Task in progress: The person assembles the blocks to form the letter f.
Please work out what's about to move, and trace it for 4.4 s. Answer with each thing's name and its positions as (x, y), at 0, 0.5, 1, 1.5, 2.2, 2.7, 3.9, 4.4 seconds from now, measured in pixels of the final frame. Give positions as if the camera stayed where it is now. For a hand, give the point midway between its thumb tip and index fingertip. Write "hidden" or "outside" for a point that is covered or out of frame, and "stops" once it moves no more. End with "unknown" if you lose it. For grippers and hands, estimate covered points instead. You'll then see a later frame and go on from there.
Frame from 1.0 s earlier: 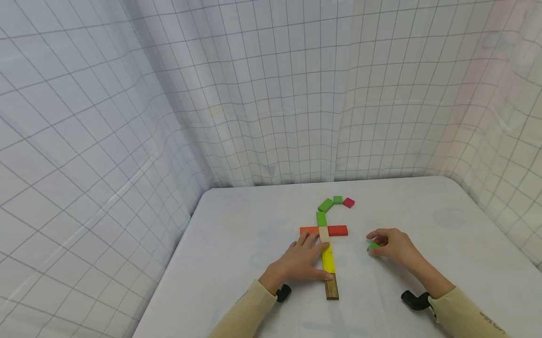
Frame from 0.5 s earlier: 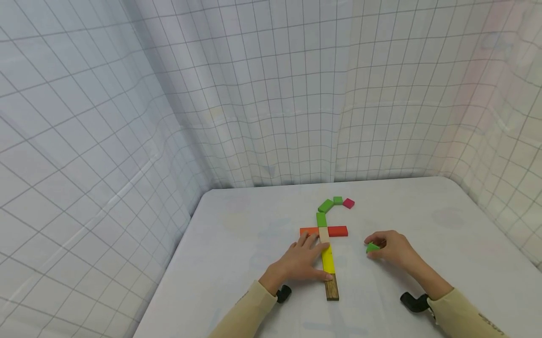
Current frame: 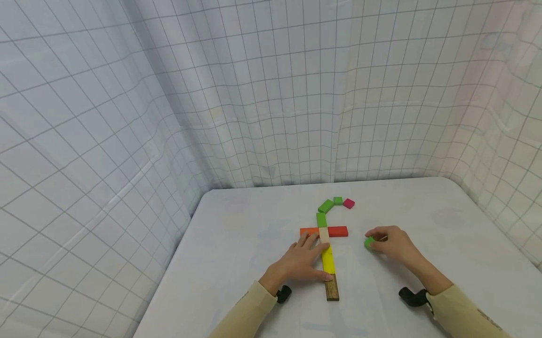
small green block: (370, 243) (367, 232) (364, 223) (362, 216) (357, 211) stops
right hand: (359, 241) (357, 230) (354, 220) (352, 212) (348, 208) stops

